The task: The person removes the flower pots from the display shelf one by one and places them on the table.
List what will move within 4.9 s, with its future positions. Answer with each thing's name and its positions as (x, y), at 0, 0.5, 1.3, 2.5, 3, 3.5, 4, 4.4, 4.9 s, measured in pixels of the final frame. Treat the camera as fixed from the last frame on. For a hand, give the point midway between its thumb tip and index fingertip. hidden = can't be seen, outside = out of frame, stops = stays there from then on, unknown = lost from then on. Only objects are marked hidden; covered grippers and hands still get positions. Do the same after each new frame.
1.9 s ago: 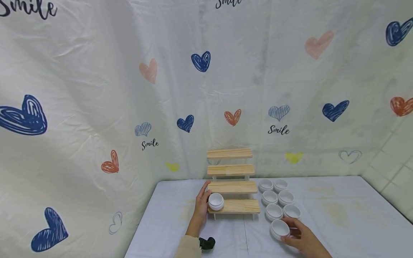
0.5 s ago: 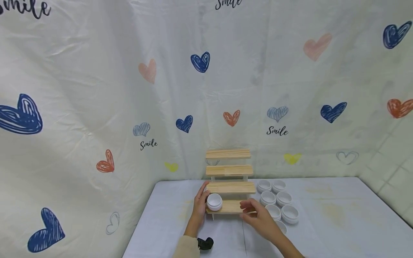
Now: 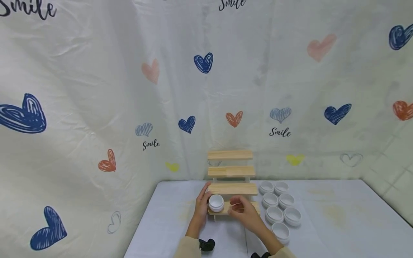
small white flower pot: (216, 204) (216, 204) (216, 203) (218, 204) (221, 205) (224, 207) (229, 212) (232, 214) (239, 216)
right hand: (235, 205) (227, 203) (223, 204) (224, 204) (225, 205) (229, 207) (234, 212) (237, 214) (245, 216)

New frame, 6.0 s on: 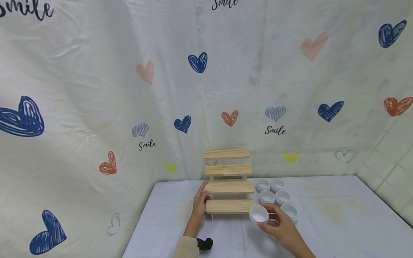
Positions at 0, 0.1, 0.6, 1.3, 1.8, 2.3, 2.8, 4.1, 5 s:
small white flower pot: (259, 215) (261, 216) (273, 217) (283, 219) (289, 219) (293, 220) (296, 221) (296, 229) (296, 230)
right hand: (265, 215) (268, 216) (279, 216) (289, 218) (296, 219) (300, 219) (301, 219) (304, 228) (303, 229)

